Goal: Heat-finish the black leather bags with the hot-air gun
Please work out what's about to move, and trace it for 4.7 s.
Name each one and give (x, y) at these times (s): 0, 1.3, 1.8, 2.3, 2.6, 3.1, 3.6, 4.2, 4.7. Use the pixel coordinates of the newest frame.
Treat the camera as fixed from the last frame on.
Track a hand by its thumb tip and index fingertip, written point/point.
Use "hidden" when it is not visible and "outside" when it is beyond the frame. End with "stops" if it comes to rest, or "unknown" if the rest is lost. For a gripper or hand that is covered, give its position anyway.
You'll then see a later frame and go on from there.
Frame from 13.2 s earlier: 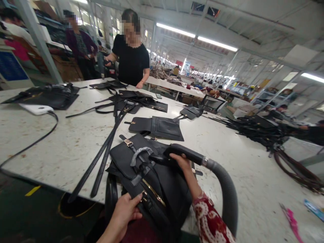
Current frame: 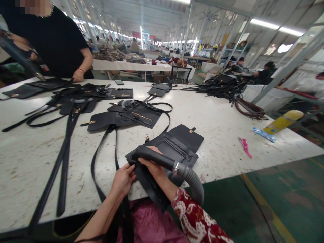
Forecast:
black hot-air gun with grey hose: (154, 157) (184, 203) (196, 183) (203, 169) (193, 168) (185, 150) (197, 168) (187, 148) (191, 173)
black leather bag with gold zipper: (166, 155) (161, 159) (158, 159) (149, 158) (147, 154) (142, 155) (142, 153) (142, 157) (141, 156)
left hand: (136, 167)/(137, 162) (148, 196)/(146, 190) (141, 187)/(138, 181) (133, 183)/(126, 171) (155, 176)/(161, 164) (151, 182)/(161, 165) (156, 174)/(165, 164) (157, 173)/(164, 167) (152, 175)/(162, 170)
right hand: (140, 159)/(143, 152) (161, 209)/(162, 194) unknown

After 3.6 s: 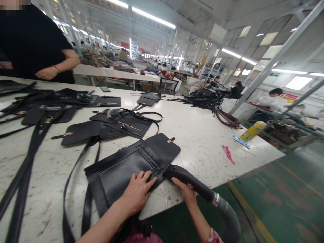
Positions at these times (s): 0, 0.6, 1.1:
black hot-air gun with grey hose: (190, 180) (179, 159) (186, 186)
left hand: (148, 192)/(157, 179) (149, 190)/(156, 183) (143, 194)/(154, 186)
right hand: (174, 178)/(176, 174) (164, 158)/(167, 153) (170, 186)/(171, 177)

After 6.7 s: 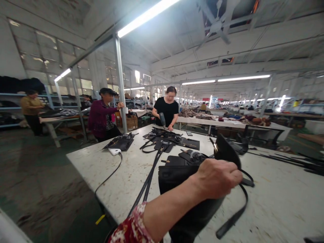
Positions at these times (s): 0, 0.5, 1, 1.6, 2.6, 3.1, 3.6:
black hot-air gun with grey hose: hidden hidden outside (248, 232) outside outside outside
black leather bag with gold zipper: (200, 202) outside (218, 241) (214, 241) (223, 242) (225, 242) hidden
left hand: (235, 175)/(234, 179) outside outside outside (180, 235)/(173, 235) (177, 224)/(175, 229) unknown

